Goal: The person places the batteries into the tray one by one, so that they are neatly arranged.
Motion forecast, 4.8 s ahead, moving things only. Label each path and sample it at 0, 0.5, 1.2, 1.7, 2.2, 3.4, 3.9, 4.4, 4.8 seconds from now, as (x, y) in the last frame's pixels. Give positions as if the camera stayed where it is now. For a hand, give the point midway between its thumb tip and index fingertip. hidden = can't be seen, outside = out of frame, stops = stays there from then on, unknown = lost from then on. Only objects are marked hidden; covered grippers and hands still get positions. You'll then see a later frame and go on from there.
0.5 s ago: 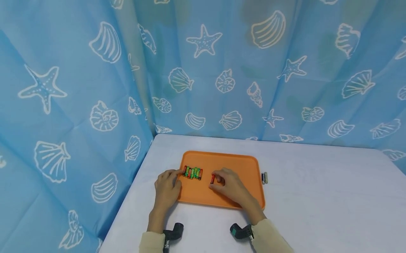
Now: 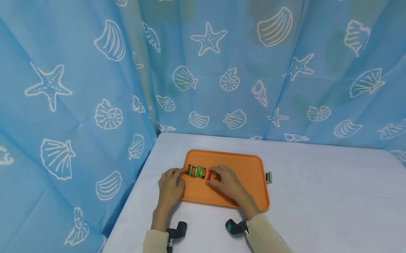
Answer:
pale green battery: (270, 177) (270, 177) (270, 177) (270, 177) (271, 176) (269, 188) (269, 180) (239, 183) (229, 180)
right hand: (211, 176) (208, 174) (240, 172) (270, 173) (270, 175) (270, 189) (268, 181) (241, 184) (232, 181)

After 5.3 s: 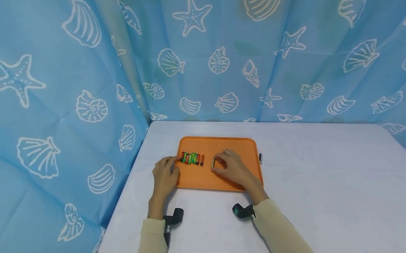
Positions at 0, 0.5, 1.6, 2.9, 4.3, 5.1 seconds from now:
black battery: (261, 158) (261, 158) (261, 158) (261, 157) (238, 163) (218, 162)
right hand: (215, 164) (211, 162) (229, 158) (262, 157) (239, 165) (221, 163)

